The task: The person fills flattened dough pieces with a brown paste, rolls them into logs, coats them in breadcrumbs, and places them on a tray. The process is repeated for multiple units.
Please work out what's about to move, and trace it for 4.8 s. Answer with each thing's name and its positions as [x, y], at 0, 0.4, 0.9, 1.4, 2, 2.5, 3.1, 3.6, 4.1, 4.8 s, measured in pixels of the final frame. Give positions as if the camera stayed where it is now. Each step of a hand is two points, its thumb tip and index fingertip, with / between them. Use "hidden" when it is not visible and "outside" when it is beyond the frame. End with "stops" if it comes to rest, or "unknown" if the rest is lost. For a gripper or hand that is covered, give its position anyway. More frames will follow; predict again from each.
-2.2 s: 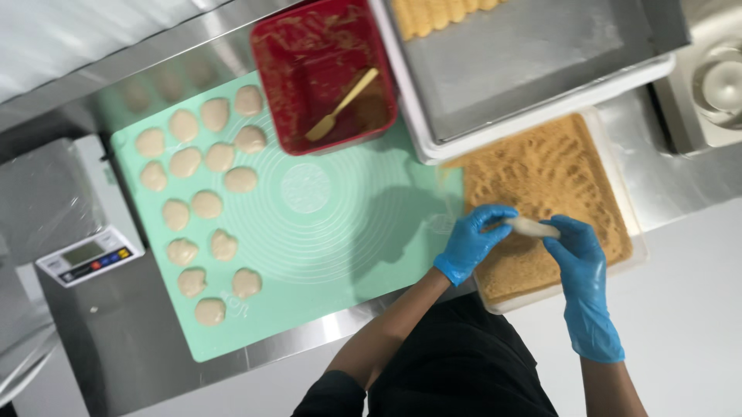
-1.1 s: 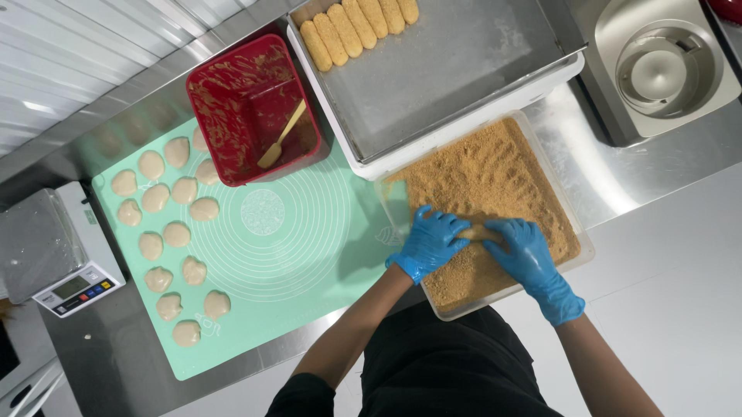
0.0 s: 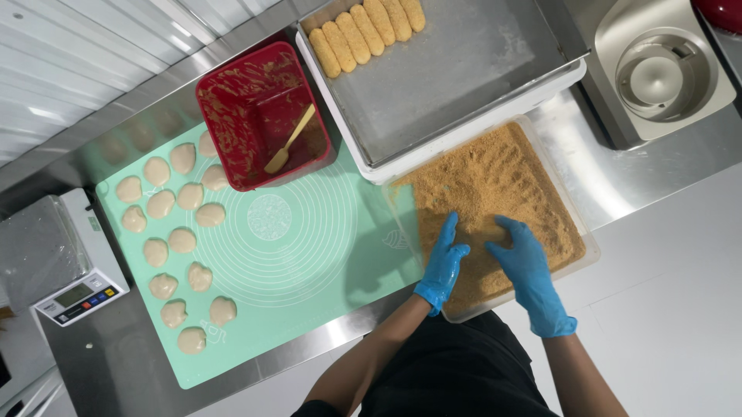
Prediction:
filled dough log: [482, 233] [486, 224] [469, 43] outside [409, 0] stops
dough piece: [210, 215] [210, 215] [210, 215] [210, 215] [210, 215] [205, 217] [282, 250] [282, 254] [282, 258] [294, 233]
left hand: [466, 247]/[455, 212] [461, 240]/[459, 212] [452, 45]/[455, 26] [430, 10]/outside [406, 124]/[400, 83] [211, 215]/[200, 222] [262, 250]/[255, 234] [249, 290]/[249, 278] [270, 271]/[279, 259] [300, 247]/[299, 232]
right hand: [488, 243]/[498, 220] [487, 227]/[488, 211] [482, 61]/[484, 42] outside [472, 90]/[466, 64] [364, 218]/[359, 196] [297, 246]/[291, 232] [258, 260]/[235, 232] [283, 257]/[280, 249] [277, 132]/[275, 129]

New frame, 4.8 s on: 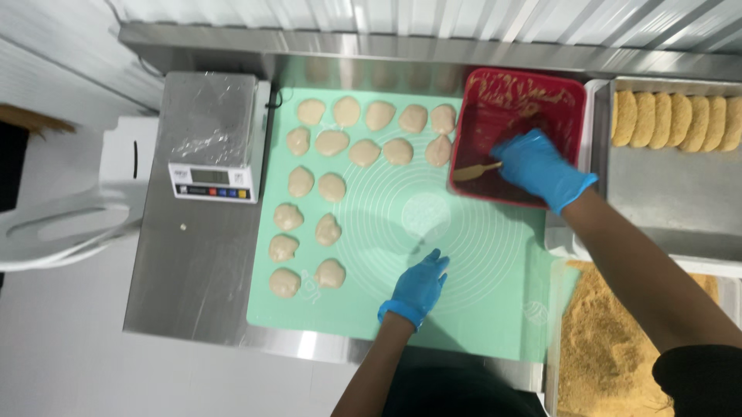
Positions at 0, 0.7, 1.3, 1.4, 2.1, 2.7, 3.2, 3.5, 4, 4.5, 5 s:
dough piece: [466, 260] [507, 246] [513, 237] [512, 244] [474, 202] [447, 209] [441, 225] [429, 200] [434, 219] [433, 254] [429, 284]
small yellow spatula: [494, 167] [528, 146] [513, 162] [516, 163] [513, 217] [512, 204] [512, 193] stops
left hand: [448, 271]/[452, 256] [508, 221]/[517, 243] [514, 214]/[528, 234] [513, 222]/[528, 239] [451, 196]/[474, 180] [454, 214]/[457, 196] [430, 237]/[439, 212] [431, 205]/[428, 184] [425, 210]/[435, 191] [421, 237]/[434, 228] [424, 287]/[427, 271]
right hand: [501, 163]/[497, 158] [539, 150]/[543, 151] [514, 170]/[520, 171] [515, 169]/[519, 168] [522, 234]/[522, 224] [504, 193]/[498, 180] [463, 209]/[449, 211] [450, 220]/[443, 196] [458, 237]/[452, 217] [438, 272]/[443, 253] [437, 290]/[436, 274]

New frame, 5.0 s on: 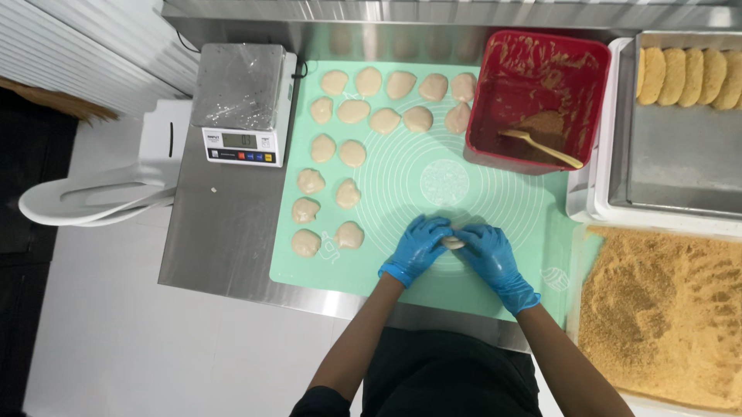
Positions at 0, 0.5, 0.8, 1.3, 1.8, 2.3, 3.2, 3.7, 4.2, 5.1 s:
dough piece: [452, 241] [449, 230] [456, 228] [454, 227] [459, 212] [459, 190] [472, 222] [486, 243] [493, 255] [482, 239]
left hand: [448, 245]/[450, 228] [436, 229]/[429, 224] [444, 234]/[446, 219] [445, 232]/[449, 214] [444, 223]/[449, 205] [445, 199]/[451, 181] [472, 217]/[476, 212] [484, 244]/[490, 229] [496, 267]/[502, 247] [473, 233]/[479, 213]
right hand: [460, 247]/[460, 231] [468, 234]/[472, 226] [467, 238]/[466, 219] [464, 233]/[461, 210] [465, 224]/[463, 199] [468, 203]/[467, 183] [485, 217]/[484, 209] [500, 238]/[503, 228] [515, 254]/[516, 248] [486, 262]/[501, 236]

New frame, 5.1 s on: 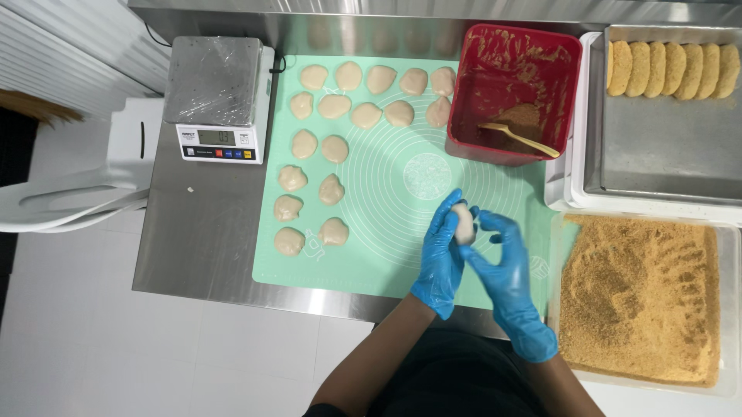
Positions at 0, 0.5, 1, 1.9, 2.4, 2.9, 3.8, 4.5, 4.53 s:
dough piece: [463, 224] [472, 245] [466, 250] [473, 250] [469, 254] [450, 240] hidden [492, 222] [501, 226]
left hand: [454, 218]/[459, 199] [456, 241]/[471, 222] [459, 243]/[471, 231] [467, 249]/[470, 237] [469, 249]/[471, 237] [444, 220]/[461, 220] [470, 285]/[492, 244] [473, 230]/[473, 211] [481, 233]/[482, 213]
right hand: [467, 245]/[481, 219] [479, 257]/[476, 223] [482, 257]/[478, 239] [488, 244]/[487, 240] [480, 254]/[480, 244] [491, 227]/[486, 213] [507, 252]/[504, 237] [505, 240]/[507, 219] [512, 245]/[514, 224]

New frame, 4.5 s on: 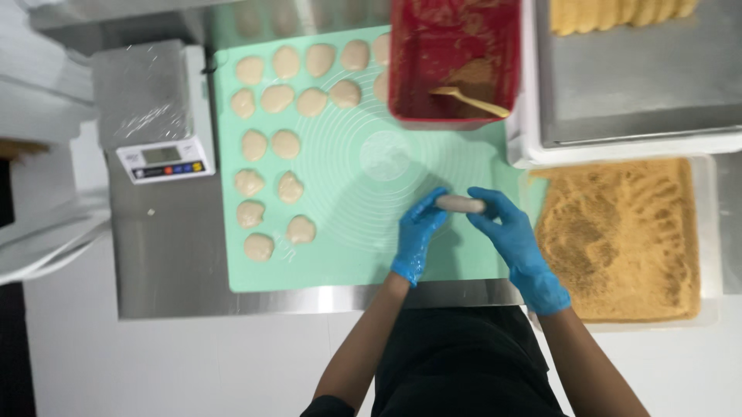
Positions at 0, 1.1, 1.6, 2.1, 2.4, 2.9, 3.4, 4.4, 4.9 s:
dough piece: [460, 204] [630, 224] [626, 233] [637, 235] [637, 235] [624, 231] [661, 220] outside outside
left hand: [443, 213]/[441, 193] [600, 238]/[610, 221] [607, 233]/[612, 210] [592, 237]/[602, 202] [604, 250]/[617, 206] [596, 240]/[601, 212] [627, 215]/[630, 208] [681, 37]/outside [664, 106]/[669, 83]
right hand: [473, 222]/[472, 200] [642, 238]/[646, 220] [643, 242]/[647, 227] [685, 261]/[676, 244] [661, 255]/[664, 240] [625, 243]/[629, 226] [663, 225]/[659, 209] [688, 6]/outside outside

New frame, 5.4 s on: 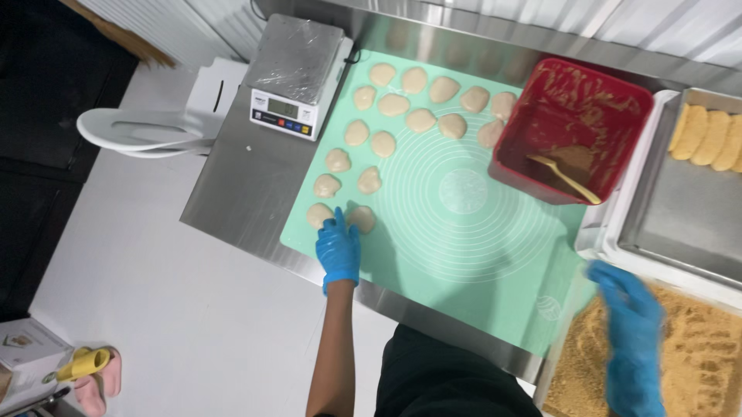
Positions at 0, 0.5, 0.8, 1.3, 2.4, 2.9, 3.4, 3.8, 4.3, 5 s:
dough piece: [362, 219] [395, 219] [465, 251] [465, 251] [465, 251] [476, 249] [489, 226] [492, 226] [546, 223] [552, 238]
small yellow spatula: [565, 178] [565, 178] [565, 178] [565, 178] [565, 178] [565, 178] [565, 178] [586, 157] [612, 150] [578, 166]
left hand: [356, 229]/[346, 214] [396, 223]/[395, 212] [450, 233]/[452, 208] [421, 236]/[423, 223] [414, 251]/[416, 238] [426, 239]/[438, 230] [479, 231]/[492, 222] [491, 227]/[498, 223] [552, 198]/[536, 227] [546, 214]/[548, 235]
right hand: [605, 287]/[598, 272] [474, 250]/[469, 238] [504, 231]/[502, 219] [448, 235]/[459, 200] [488, 206]/[485, 187] [480, 248]/[479, 240] [502, 229]/[503, 214] [592, 151]/[586, 147] [606, 157]/[615, 159] [566, 170]/[562, 171]

